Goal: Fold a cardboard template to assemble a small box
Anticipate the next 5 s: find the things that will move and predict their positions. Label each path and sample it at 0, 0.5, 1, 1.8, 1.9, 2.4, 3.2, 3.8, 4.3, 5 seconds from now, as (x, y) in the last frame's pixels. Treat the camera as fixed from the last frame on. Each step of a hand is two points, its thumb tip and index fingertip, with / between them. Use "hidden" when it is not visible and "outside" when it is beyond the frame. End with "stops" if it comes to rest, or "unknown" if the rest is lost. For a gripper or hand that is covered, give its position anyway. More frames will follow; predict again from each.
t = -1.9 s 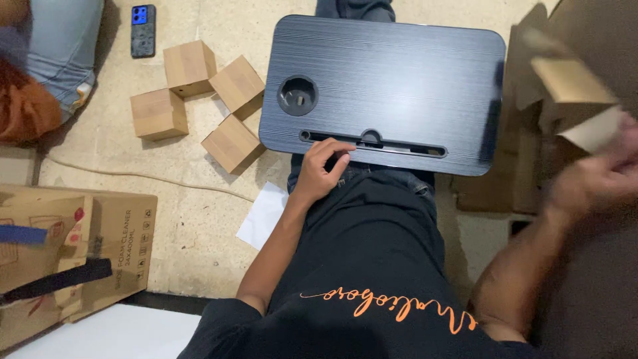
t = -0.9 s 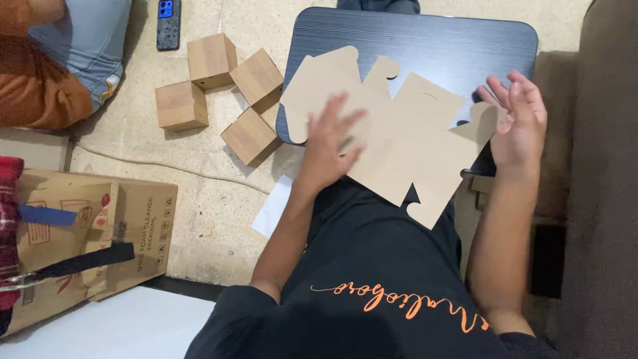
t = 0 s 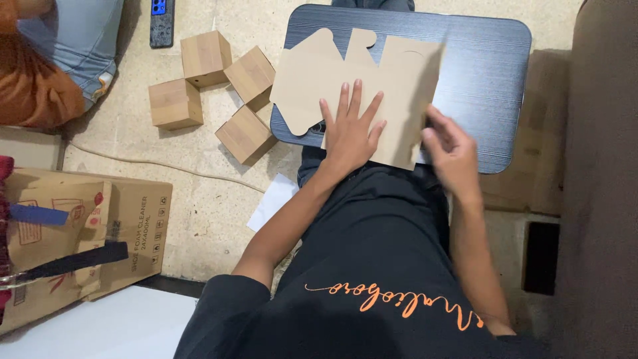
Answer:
left hand: (383, 122)/(381, 96) (398, 129)/(402, 92) (405, 131)/(406, 97) (405, 129)/(407, 96) (404, 129)/(406, 96) stops
right hand: (422, 132)/(426, 110) (396, 150)/(399, 125) (406, 155)/(416, 121) (413, 91)/(433, 59) (411, 95)/(433, 63) (404, 141)/(426, 110) (412, 102)/(435, 75) (407, 125)/(427, 94) (402, 142)/(423, 111) (404, 117)/(427, 88)

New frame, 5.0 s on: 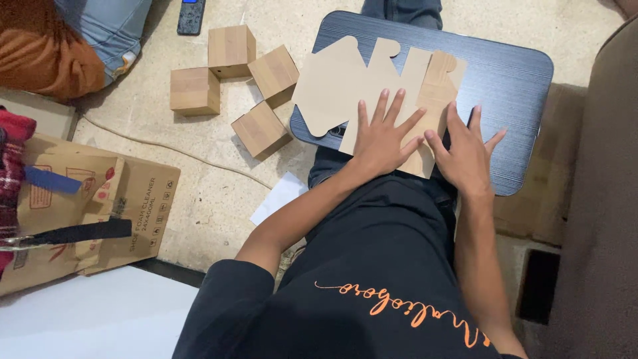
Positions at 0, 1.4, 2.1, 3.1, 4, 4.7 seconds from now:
right hand: (426, 129)/(450, 104) (422, 144)/(445, 117) (434, 111)/(456, 85) (420, 145)/(444, 116) (417, 143)/(444, 115) (422, 123)/(450, 96)

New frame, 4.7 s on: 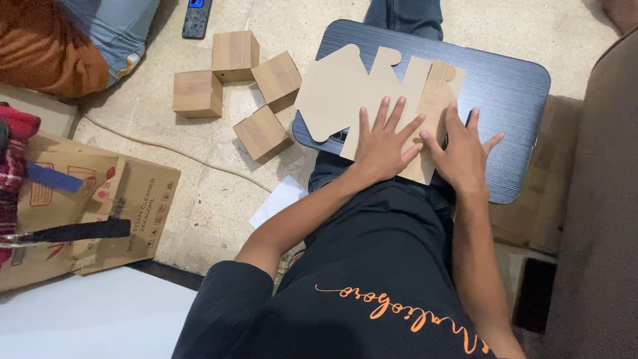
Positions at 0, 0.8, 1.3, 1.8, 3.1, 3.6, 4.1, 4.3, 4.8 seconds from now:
die-cut cardboard box template: (381, 106) (386, 104) (396, 104) (411, 109) stops
left hand: (422, 147)/(423, 117) (426, 144)/(411, 121) (424, 133)/(415, 138) (423, 133)/(422, 133) (408, 120)/(425, 138) (396, 132)/(396, 102) (403, 125)/(405, 100) (407, 131)/(405, 101) (407, 132)/(404, 101)
right hand: (424, 130)/(451, 104) (421, 170)/(453, 139) (420, 173)/(450, 142) (428, 194)/(450, 136) (407, 166)/(427, 127) (401, 165)/(410, 141) (411, 166)/(407, 159) (417, 164)/(411, 161) (422, 159)/(416, 156)

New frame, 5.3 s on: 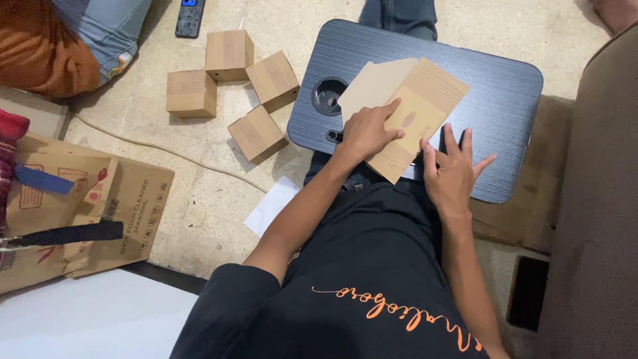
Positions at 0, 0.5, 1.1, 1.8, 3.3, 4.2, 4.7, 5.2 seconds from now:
die-cut cardboard box template: (404, 113) (404, 112) (404, 111) (404, 112) (404, 112) (446, 149) (458, 126) (413, 120)
left hand: (401, 133)/(397, 102) (401, 133)/(397, 101) (401, 130)/(397, 99) (402, 131)/(397, 101) (401, 130)/(396, 100) (418, 117)/(427, 126) (372, 82)/(388, 81) (429, 149)/(429, 113)
right hand: (425, 146)/(420, 147) (438, 125)/(432, 129) (441, 113)/(437, 114) (428, 152)/(422, 148) (420, 159)/(414, 155) (429, 163)/(444, 139) (438, 163)/(455, 140) (443, 175)/(456, 158)

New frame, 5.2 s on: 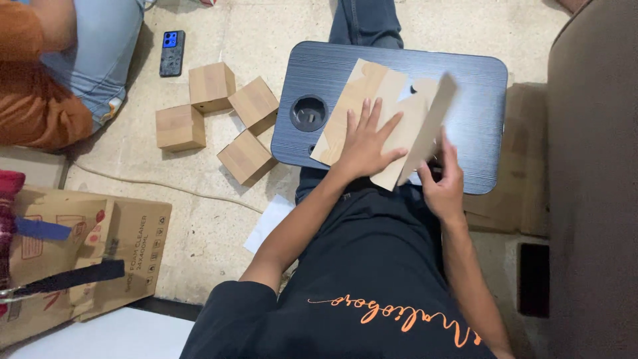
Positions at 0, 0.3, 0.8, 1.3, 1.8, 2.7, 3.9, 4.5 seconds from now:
die-cut cardboard box template: (387, 125) (376, 123) (376, 122) (374, 122) (374, 122) (376, 113) stops
left hand: (405, 150)/(401, 116) (400, 150)/(403, 121) (371, 117)/(376, 95) (380, 134)/(365, 93) (383, 137)/(371, 108) (388, 124)/(386, 104) (411, 155)/(403, 109) (411, 154)/(402, 108)
right hand: (424, 173)/(433, 155) (404, 167)/(419, 132) (392, 167)/(397, 143) (392, 167)/(396, 150) (394, 166)/(394, 159) (403, 159)/(401, 149) (416, 148)/(411, 142) (419, 124)/(415, 123)

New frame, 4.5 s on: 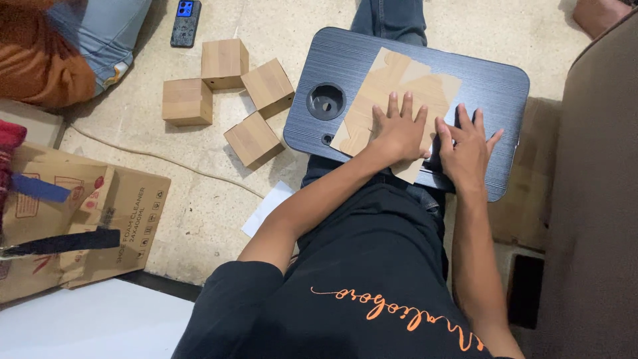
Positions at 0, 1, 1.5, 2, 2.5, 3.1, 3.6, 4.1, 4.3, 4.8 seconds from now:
die-cut cardboard box template: (398, 112) (397, 112) (398, 112) (398, 113) (399, 112) (399, 113) (399, 113) (402, 116) (406, 117) (439, 38)
left hand: (427, 155)/(423, 108) (428, 154)/(422, 109) (426, 153)/(422, 109) (425, 153)/(422, 109) (427, 155)/(423, 109) (427, 155)/(423, 110) (429, 151)/(419, 104) (423, 140)/(406, 78) (436, 129)/(414, 77) (429, 21)/(421, 12)
right hand: (439, 126)/(434, 125) (441, 121)/(437, 114) (429, 150)/(425, 142) (431, 152)/(426, 143) (440, 132)/(435, 127) (445, 120)/(441, 113) (431, 149)/(438, 135) (431, 147)/(439, 135) (431, 146)/(443, 135) (440, 148)/(449, 131)

